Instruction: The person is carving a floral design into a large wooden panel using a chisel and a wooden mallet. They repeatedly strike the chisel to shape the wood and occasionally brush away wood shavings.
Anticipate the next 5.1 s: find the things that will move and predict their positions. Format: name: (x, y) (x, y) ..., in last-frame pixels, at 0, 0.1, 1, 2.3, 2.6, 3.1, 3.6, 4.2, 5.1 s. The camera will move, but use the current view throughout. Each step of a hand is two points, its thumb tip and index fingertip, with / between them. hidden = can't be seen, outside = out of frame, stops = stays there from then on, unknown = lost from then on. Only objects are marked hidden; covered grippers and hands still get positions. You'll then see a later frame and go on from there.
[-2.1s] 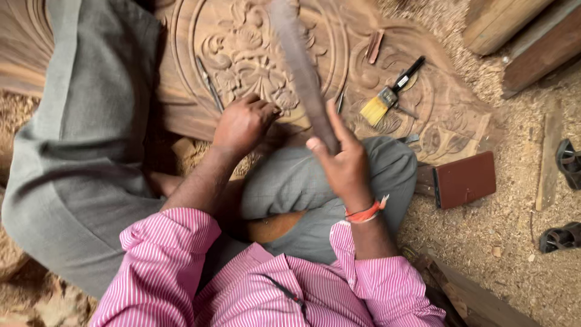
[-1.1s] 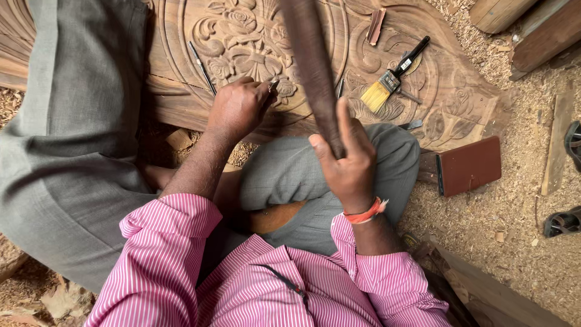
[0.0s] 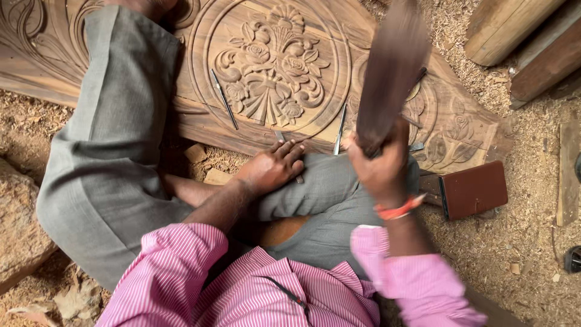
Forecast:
dark wooden mallet stick: (389, 82) (344, 160) (326, 168) (396, 152) (376, 157) (348, 179) (344, 172) (343, 168) (341, 179)
wide flat steel chisel: (289, 156) (283, 150) (283, 147) (191, 147) (287, 176) (299, 158) stops
left hand: (291, 171)/(295, 161) (288, 171)/(295, 160) (292, 164)/(296, 156) (217, 145)/(216, 145) (299, 196)/(301, 186) (301, 173)/(304, 164) stops
right hand: (346, 146)/(363, 134) (344, 146)/(357, 142) (353, 135)/(346, 138) (424, 172)/(440, 155) (352, 199)/(368, 187) (345, 170)/(351, 167) (344, 162)/(341, 156) (342, 154)/(352, 153) (346, 161)/(351, 160)

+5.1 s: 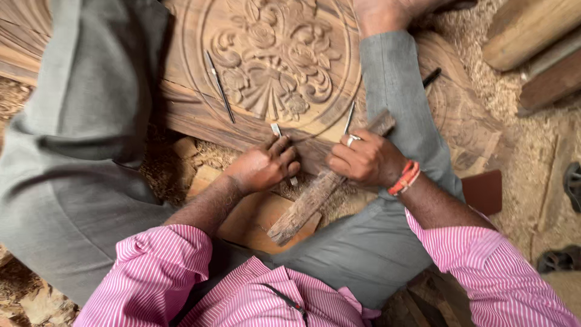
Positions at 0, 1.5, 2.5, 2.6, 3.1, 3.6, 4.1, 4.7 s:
dark wooden mallet stick: (329, 180) (362, 135) (357, 145) (348, 147) (330, 131) (330, 104) (349, 64) (336, 49)
wide flat steel chisel: (284, 154) (161, 69) (179, 91) stops
thin narrow steel chisel: (221, 86) (221, 86) (204, 93) (207, 95) (227, 103) (271, 80) (270, 77) (276, 68)
left hand: (288, 169)/(291, 160) (189, 78)/(180, 68) (204, 111)/(201, 109) (208, 117)/(202, 111) (236, 118)/(229, 111) (268, 84)/(270, 72) (270, 84)/(273, 67) (271, 77)/(272, 70)
right hand: (335, 161)/(340, 161) (373, 116)/(397, 114) (325, 170)/(335, 167) (319, 168)/(332, 165) (313, 163)/(327, 159) (326, 146)/(337, 116) (337, 91)/(371, 47) (318, 66)/(341, 17)

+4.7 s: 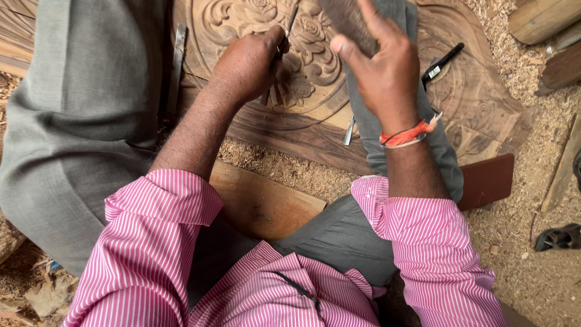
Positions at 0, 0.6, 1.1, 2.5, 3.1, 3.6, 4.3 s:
dark wooden mallet stick: (352, 25) (320, 24) (351, 18) (314, 9) (329, 8) (306, 13) (306, 11)
thin narrow steel chisel: (282, 45) (282, 49) (280, 45) (273, 43) (272, 40) (272, 46) (270, 47)
left hand: (276, 55)/(278, 47) (275, 55)/(278, 45) (274, 59)/(273, 50) (272, 68)/(271, 50) (274, 69)/(265, 56) (272, 68)/(263, 57) (273, 74)/(264, 61)
right hand: (331, 45)/outside (323, 59)/outside (328, 42)/outside (302, 31)/outside (309, 20)/outside (313, 45)/outside (300, 43)/outside

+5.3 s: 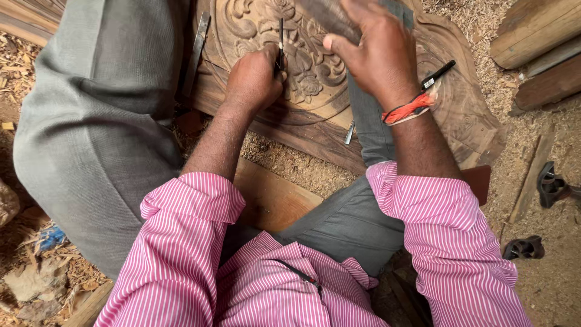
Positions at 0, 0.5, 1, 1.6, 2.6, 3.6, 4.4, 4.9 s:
dark wooden mallet stick: (331, 16) (358, 87) (375, 91) (336, 199) (340, 199) (345, 174) (345, 184) (348, 184)
thin narrow steel chisel: (280, 53) (259, 72) (290, 141) (303, 148) (300, 142) (297, 142) (302, 144) (294, 139)
left hand: (282, 75)/(275, 66) (269, 81)/(263, 72) (292, 152)/(303, 142) (301, 156)/(319, 135) (295, 151)/(312, 133) (289, 148)/(308, 135) (302, 145)/(322, 129) (294, 134)/(303, 114)
right hand: (325, 43)/outside (356, 114)/(358, 92) (371, 140)/(395, 112) (349, 189)/(342, 179) (348, 179)/(348, 174) (348, 158)/(360, 160) (350, 160)/(357, 163) (352, 164)/(355, 161)

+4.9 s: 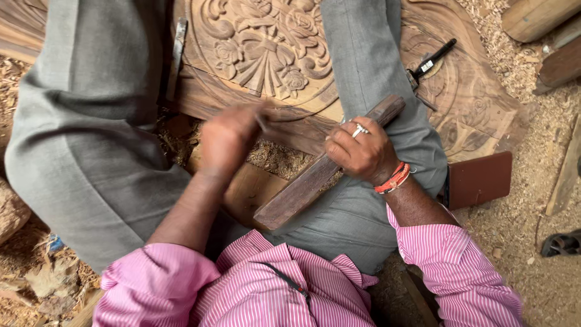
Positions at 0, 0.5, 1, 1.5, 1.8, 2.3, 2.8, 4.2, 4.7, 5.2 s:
dark wooden mallet stick: (325, 166) (345, 143) (341, 141) (339, 142) (338, 141) (257, 112) (288, 82) (304, 64) (276, 81) (281, 89)
wide flat steel chisel: (176, 59) (190, 38) (218, 57) (244, 89) (249, 96) (255, 90) hidden (248, 88) (270, 98) (290, 107)
thin narrow steel chisel: (263, 124) (232, 59) stops
left hand: (264, 120)/(269, 98) (188, 65)/(177, 34) (221, 63)/(216, 61) (244, 82)/(238, 90) (249, 91)/(250, 86) (256, 97)/(256, 87) (253, 95)/(249, 89) (247, 79)/(246, 74) (253, 95)/(246, 88) (253, 97)/(246, 88)
right hand: (328, 145)/(330, 142) (345, 118)/(356, 121) (340, 121)/(353, 118) (343, 118)/(349, 117) (340, 119)/(348, 118) (270, 141)/(276, 89) (287, 96)/(267, 65) (310, 95)/(326, 48) (293, 109)/(298, 62) (287, 117)/(281, 67)

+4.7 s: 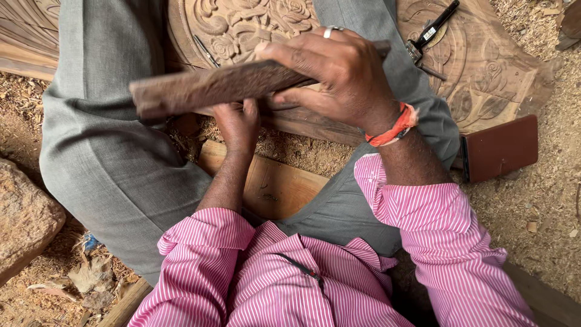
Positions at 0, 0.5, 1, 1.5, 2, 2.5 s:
dark wooden mallet stick: (254, 79) (263, 86) (306, 46) (401, 53) (388, 44) (386, 54)
wide flat steel chisel: (259, 96) (283, 101) (303, 106) (223, 94) (205, 62) (205, 62)
thin narrow steel chisel: (207, 52) (207, 52) (207, 52) (207, 52) (233, 69) (261, 34)
left hand: (250, 93)/(242, 87) (251, 95)/(244, 87) (277, 115)/(287, 95) (221, 82)/(201, 67) (244, 87)/(225, 97) (262, 47)/(244, 43)
right hand: (279, 104)/(272, 56) (275, 114)/(258, 64) (322, 81)/(335, 32) (407, 48)/(395, 49) (385, 53)/(375, 51) (380, 54)/(374, 49)

